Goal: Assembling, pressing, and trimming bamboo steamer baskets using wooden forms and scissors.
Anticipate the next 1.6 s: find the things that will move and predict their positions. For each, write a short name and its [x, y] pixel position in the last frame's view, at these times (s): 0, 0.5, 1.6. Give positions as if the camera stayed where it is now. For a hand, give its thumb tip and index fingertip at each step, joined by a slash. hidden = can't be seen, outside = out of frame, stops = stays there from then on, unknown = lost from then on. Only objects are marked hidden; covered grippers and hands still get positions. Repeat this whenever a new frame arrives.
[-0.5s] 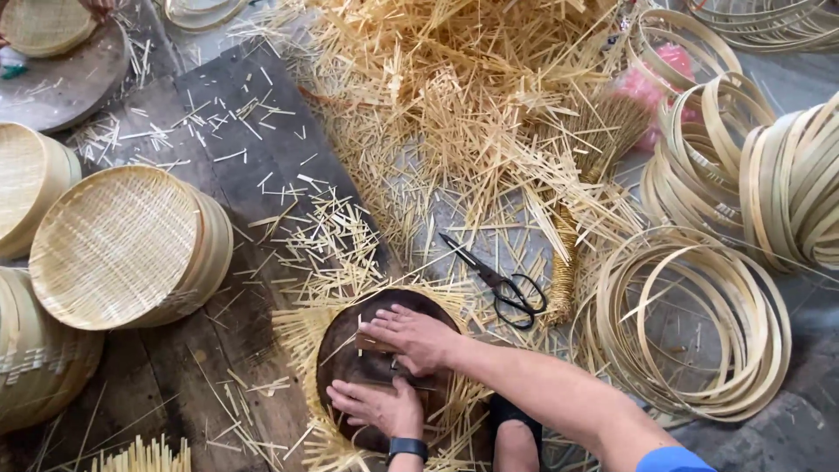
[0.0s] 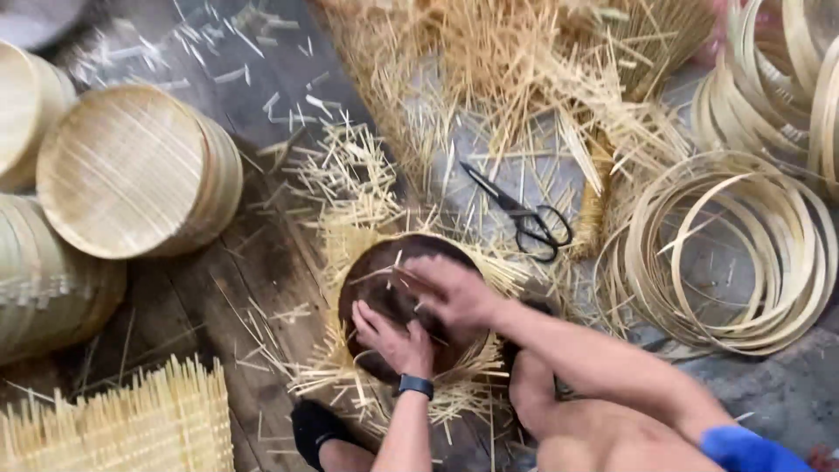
black scissors: [520, 214] [497, 224] [460, 241]
round dark wooden form with handles: [412, 307] [384, 309] [390, 313]
woven bamboo sheet with frayed edges: [346, 249] [342, 233] [387, 224]
left hand: [414, 324]/[361, 303] [432, 305]/[372, 283] [431, 330]/[389, 282]
right hand: [430, 295]/[415, 266] [535, 262]/[538, 243] [489, 232]/[505, 235]

